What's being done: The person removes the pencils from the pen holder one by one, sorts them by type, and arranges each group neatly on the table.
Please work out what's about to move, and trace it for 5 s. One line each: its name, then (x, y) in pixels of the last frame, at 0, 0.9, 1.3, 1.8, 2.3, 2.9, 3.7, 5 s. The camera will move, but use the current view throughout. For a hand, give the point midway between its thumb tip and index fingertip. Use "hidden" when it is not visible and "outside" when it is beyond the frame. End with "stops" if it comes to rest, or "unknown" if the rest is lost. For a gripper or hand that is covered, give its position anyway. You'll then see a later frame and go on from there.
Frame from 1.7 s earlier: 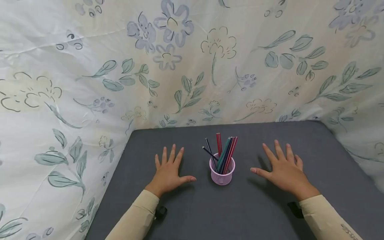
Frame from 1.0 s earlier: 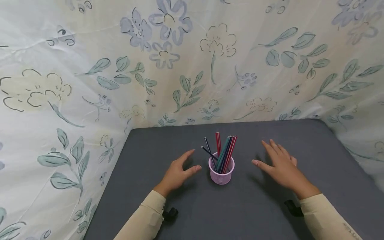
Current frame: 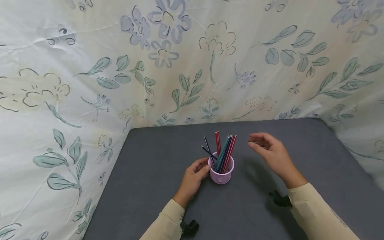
red striped pencil: (230, 155) (230, 155) (231, 155) (230, 155) (234, 150) (242, 145) (251, 146) (255, 163)
right hand: (251, 140) (242, 139) (236, 141) (235, 143) (241, 135) (250, 129) (255, 125) (255, 145)

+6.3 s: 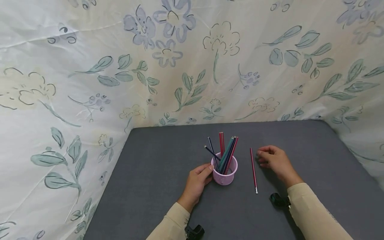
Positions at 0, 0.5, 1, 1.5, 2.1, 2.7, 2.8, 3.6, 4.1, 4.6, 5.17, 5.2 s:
red striped pencil: (232, 156) (232, 156) (232, 156) (232, 156) (232, 156) (232, 156) (231, 156) (233, 155) (234, 154) (237, 152) (241, 151) (242, 150)
right hand: (260, 151) (258, 149) (254, 148) (250, 147) (242, 148) (237, 146) (236, 145) (238, 143) (240, 142) (243, 140) (250, 136) (250, 135)

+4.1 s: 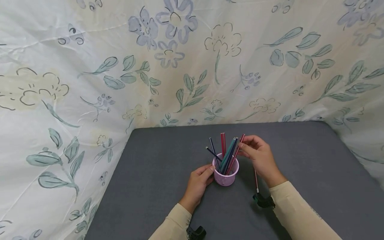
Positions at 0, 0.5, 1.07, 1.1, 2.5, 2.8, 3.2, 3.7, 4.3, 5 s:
red striped pencil: (236, 155) (238, 153) (242, 151) (243, 151) (259, 144) (261, 148) (263, 155) (262, 162) (261, 168) (260, 170)
right hand: (242, 142) (244, 141) (252, 136) (252, 136) (273, 131) (273, 133) (269, 136) (264, 143) (263, 149) (262, 151)

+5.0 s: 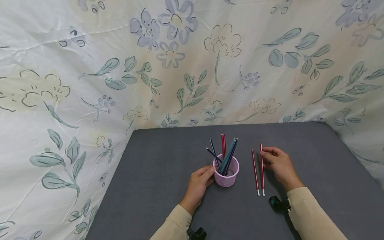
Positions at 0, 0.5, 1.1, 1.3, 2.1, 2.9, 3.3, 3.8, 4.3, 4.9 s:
right hand: (263, 151) (263, 150) (264, 150) (263, 149) (247, 152) (237, 163) stops

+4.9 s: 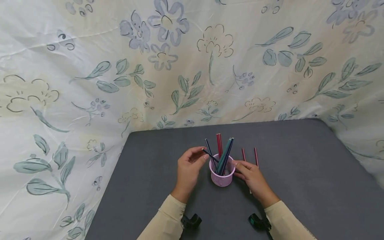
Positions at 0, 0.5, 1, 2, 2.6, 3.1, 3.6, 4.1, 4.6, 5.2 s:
dark blue pencil: (214, 159) (214, 161) (215, 162) (200, 149) (190, 154) (188, 168) (185, 184) (185, 188) stops
left hand: (207, 153) (209, 154) (210, 155) (193, 143) (183, 143) (185, 149) (185, 164) (184, 168) (183, 166) (186, 160)

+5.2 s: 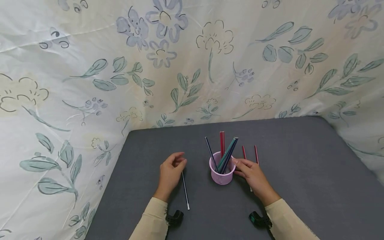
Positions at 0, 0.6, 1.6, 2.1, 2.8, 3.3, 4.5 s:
dark blue pencil: (212, 154) (212, 154) (212, 154) (213, 154) (205, 150) (193, 150) (180, 174)
left hand: (186, 158) (195, 153) (212, 147) (213, 146) (200, 138) (188, 135) (179, 157)

